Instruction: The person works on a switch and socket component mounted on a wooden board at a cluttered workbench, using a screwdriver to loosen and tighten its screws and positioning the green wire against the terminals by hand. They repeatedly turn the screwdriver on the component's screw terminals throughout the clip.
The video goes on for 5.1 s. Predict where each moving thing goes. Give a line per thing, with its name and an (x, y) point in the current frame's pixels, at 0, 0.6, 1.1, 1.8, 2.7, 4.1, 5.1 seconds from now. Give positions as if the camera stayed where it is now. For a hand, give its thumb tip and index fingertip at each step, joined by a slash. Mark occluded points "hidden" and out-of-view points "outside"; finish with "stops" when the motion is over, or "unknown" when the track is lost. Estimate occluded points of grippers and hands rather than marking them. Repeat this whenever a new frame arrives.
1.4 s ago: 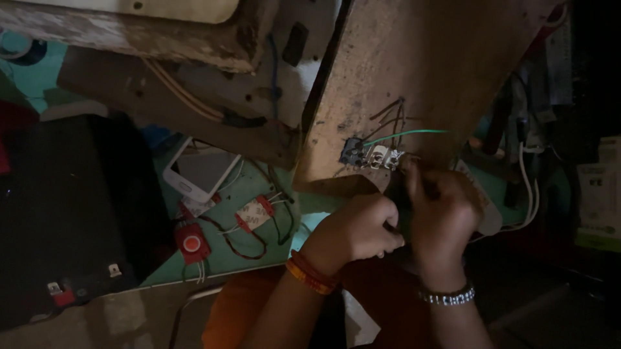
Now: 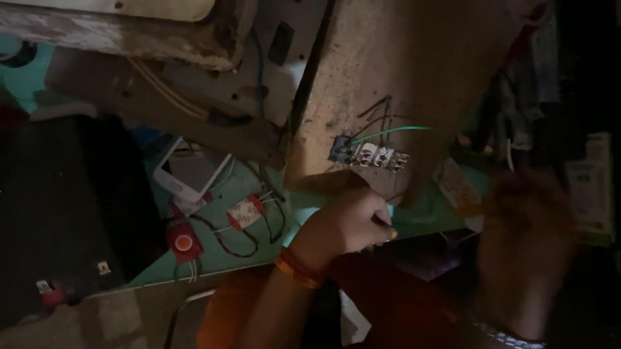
yellow-handled screwdriver: (470, 208) (451, 194) (448, 196) (445, 196) (449, 198) (441, 198) (437, 178)
left hand: (393, 236)/(386, 234) (396, 176)/(394, 166) (398, 175)/(396, 166) (395, 175)/(394, 161) (392, 178)/(390, 163) (394, 172)/(391, 162) (381, 171)/(392, 155)
right hand: (522, 185)/(529, 169) (497, 220)/(498, 207) (478, 212)/(483, 207) (460, 218)/(473, 215) (447, 203)/(474, 201) (448, 216)/(471, 198) (461, 211)/(445, 188)

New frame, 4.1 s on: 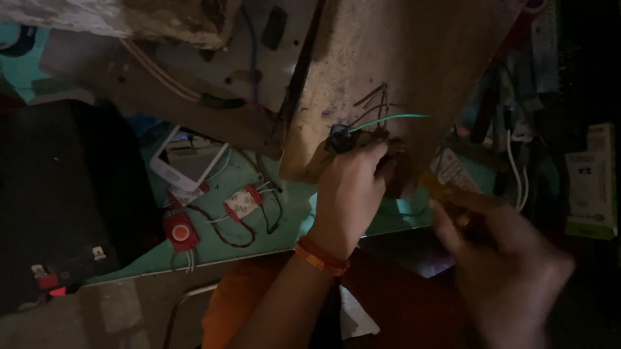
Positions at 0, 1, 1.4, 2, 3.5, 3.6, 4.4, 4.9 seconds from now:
yellow-handled screwdriver: (435, 187) (431, 168) (433, 170) (428, 169) (435, 170) (434, 171) (427, 165) (428, 162)
left hand: (389, 163)/(386, 154) (376, 163)/(387, 148) (386, 158)/(388, 144) (374, 158)/(387, 133) (388, 152)/(388, 143) (389, 151)/(388, 143) (374, 153)/(388, 132) (379, 153)/(386, 127)
right hand: (442, 205)/(463, 186) (454, 200)/(439, 178) (436, 172)/(445, 164) (451, 201)/(438, 186) (445, 187)/(450, 174) (442, 187)/(445, 172) (446, 197)/(442, 180) (422, 173)/(437, 172)

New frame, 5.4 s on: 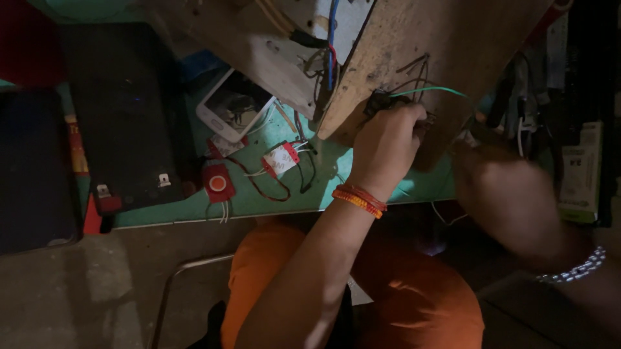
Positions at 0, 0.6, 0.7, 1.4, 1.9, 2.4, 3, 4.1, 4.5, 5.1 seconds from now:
yellow-handled screwdriver: (454, 147) (459, 153) (460, 154) (459, 149) (457, 145) (450, 142) (454, 138) (453, 152) (440, 165) (436, 172)
short brown wire: hidden hidden hidden hidden hidden hidden hidden (406, 131) (407, 149) (408, 162)
left hand: (417, 130)/(423, 116) (421, 129)/(421, 120) (420, 130)/(422, 120) (417, 132)/(427, 114) (414, 131)/(419, 120) (404, 126)/(416, 117) (406, 128)/(418, 123) (410, 110)/(407, 104) (415, 134)/(414, 113) (398, 157)/(406, 140)
right hand: (465, 179)/(462, 156) (462, 168)/(464, 152) (461, 169)/(462, 151) (478, 183)/(474, 167) (452, 153)/(462, 147) (463, 160)/(460, 153) (450, 139)/(439, 126) (423, 151)/(428, 134) (409, 160)/(410, 155) (410, 170)/(410, 165)

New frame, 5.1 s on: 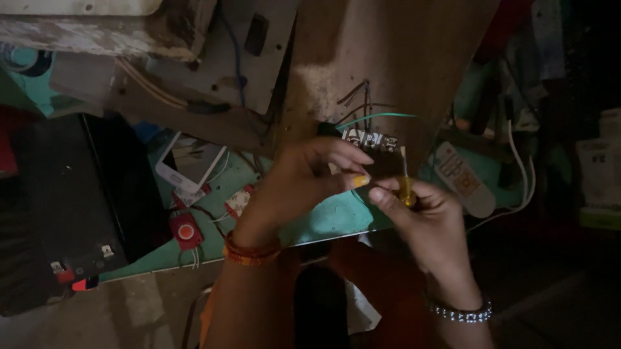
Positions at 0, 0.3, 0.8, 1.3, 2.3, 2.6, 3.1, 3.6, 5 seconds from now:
yellow-handled screwdriver: (407, 189) (412, 186) (403, 193) (462, 178) (411, 158) (412, 162) (416, 164) (410, 169) (417, 168)
short brown wire: (373, 182) (370, 178) (387, 166) (398, 152) (377, 142) (377, 142) (381, 146) (375, 145) hidden
left hand: (357, 181)/(366, 161) (357, 172)/(362, 164) (375, 168)/(378, 163) (340, 120)/(338, 92) (292, 96)/(322, 106) (288, 98)/(321, 106) (289, 93)/(322, 105) (285, 92)/(319, 105) (274, 96)/(307, 111)
right hand: (378, 190)/(378, 183) (376, 190)/(378, 186) (400, 171)/(393, 167) (418, 161)/(426, 158) (400, 157)/(393, 148) (402, 158)/(396, 149) (408, 158)/(395, 145) (400, 157)/(392, 151) (414, 153)/(403, 146)

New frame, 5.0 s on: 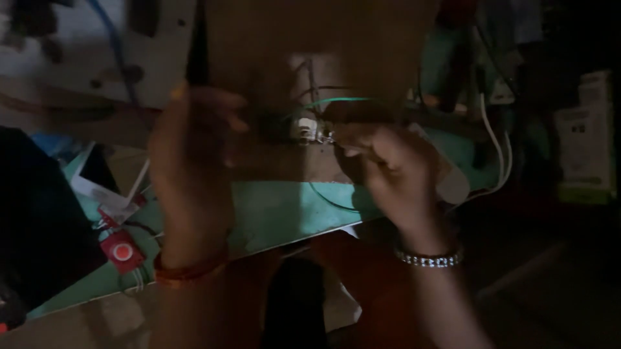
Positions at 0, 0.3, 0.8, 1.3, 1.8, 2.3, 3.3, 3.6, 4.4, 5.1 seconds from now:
yellow-handled screwdriver: (374, 160) (367, 157) (364, 156) (368, 156) (370, 154) (356, 136) (369, 129) (384, 123) (366, 137) (374, 140)
left hand: (169, 99)/(223, 110) (172, 94)/(222, 114) (158, 92)/(204, 107) (153, 93)/(211, 115) (161, 95)/(222, 117) (206, 146)/(244, 144) unknown
right hand: (369, 142)/(355, 137) (367, 138)/(351, 134) (344, 146)/(349, 136) (361, 137)/(349, 138) (360, 132)/(347, 134) (343, 129)/(343, 124) (339, 128)/(354, 133) (346, 118)/(355, 122) (329, 136)/(345, 133) (344, 135)/(347, 128)

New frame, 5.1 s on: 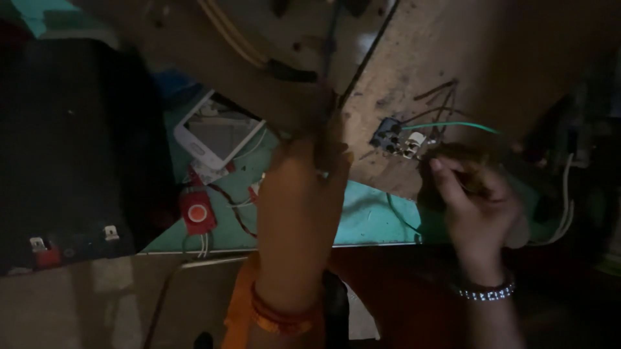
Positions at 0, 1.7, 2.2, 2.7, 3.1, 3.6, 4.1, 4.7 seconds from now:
yellow-handled screwdriver: (472, 181) (537, 146) (589, 140) (542, 187) (532, 210) (525, 192) (517, 191) (515, 186)
short brown wire: (433, 153) hidden hidden hidden hidden (494, 160) (482, 158) (478, 157)
right hand: (440, 168)/(445, 162) (503, 128)/(511, 126) (544, 127)/(552, 128) (504, 160)/(514, 160) (501, 186)/(509, 180) (498, 175)/(503, 171) (489, 173)/(494, 176) (489, 170)/(495, 180)

